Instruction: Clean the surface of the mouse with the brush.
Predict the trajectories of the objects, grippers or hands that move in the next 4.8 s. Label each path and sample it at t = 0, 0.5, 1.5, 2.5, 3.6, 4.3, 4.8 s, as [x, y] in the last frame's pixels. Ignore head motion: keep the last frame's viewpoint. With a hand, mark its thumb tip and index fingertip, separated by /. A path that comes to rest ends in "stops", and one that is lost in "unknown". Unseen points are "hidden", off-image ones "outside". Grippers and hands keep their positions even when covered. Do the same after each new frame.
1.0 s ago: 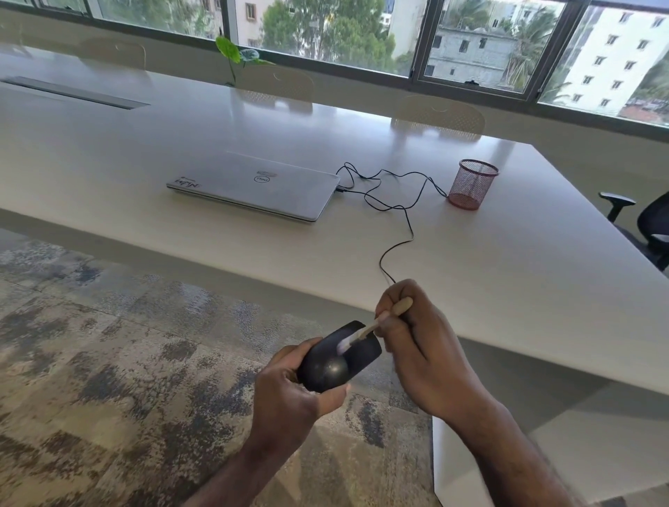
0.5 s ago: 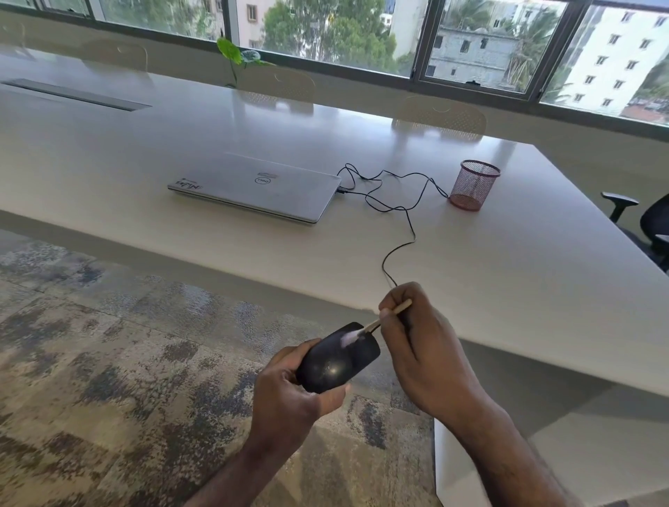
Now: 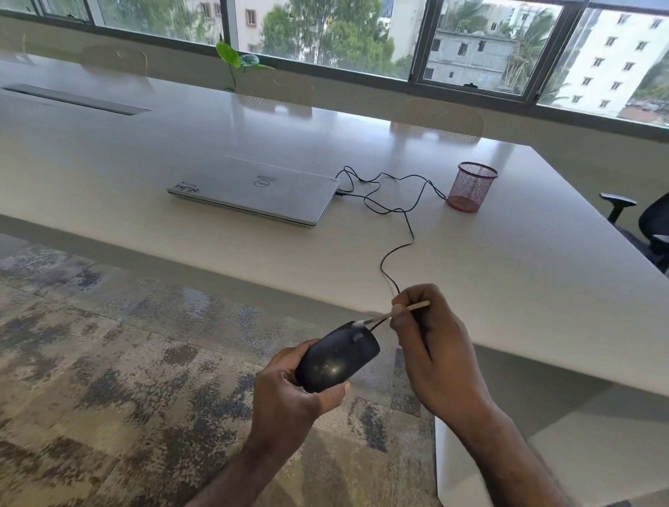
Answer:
black wired computer mouse: [337, 358] [343, 349] [392, 338] [396, 345] [396, 338] stops
wooden toothbrush: [392, 315] [414, 312] [425, 315] [469, 366] [488, 357] [492, 353] [473, 351]
left hand: [347, 396]/[337, 348] [356, 382]/[339, 342] [368, 331]/[370, 340] [383, 337]/[383, 341] [383, 329]/[381, 330] [383, 321]/[380, 319] [386, 325]/[382, 323]
right hand: [395, 306]/[394, 312] [426, 313]/[416, 306] [439, 322]/[430, 310] [499, 348]/[477, 359] [522, 339]/[499, 350] [528, 351]/[504, 355] [498, 347]/[477, 350]

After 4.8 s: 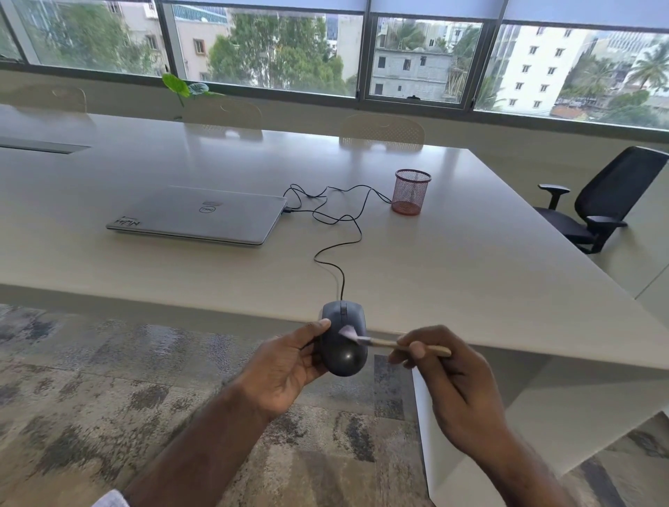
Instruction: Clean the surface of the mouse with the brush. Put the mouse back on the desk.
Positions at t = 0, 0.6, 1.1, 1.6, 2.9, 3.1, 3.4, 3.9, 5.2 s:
black wired computer mouse: [343, 339] [347, 343] [348, 343] [354, 350] [363, 333] [368, 317] [369, 299] [366, 279] [363, 276]
wooden toothbrush: [396, 344] [371, 357] [372, 370] [405, 316] [412, 322] [409, 307] [406, 287] [394, 263] [425, 202]
left hand: [328, 332]/[330, 331] [332, 336]/[333, 340] [336, 335]/[336, 340] [339, 343]/[340, 343] [347, 320]/[343, 315] [352, 306]/[355, 301] [357, 291]/[359, 284] [354, 268]/[354, 265] [322, 248]/[306, 215]
right hand: [416, 336]/[401, 342] [384, 347]/[374, 357] [380, 356]/[376, 371] [420, 305]/[407, 312] [426, 331]/[411, 316] [423, 311]/[409, 301] [417, 289]/[404, 282] [401, 267]/[386, 257] [432, 207]/[422, 194]

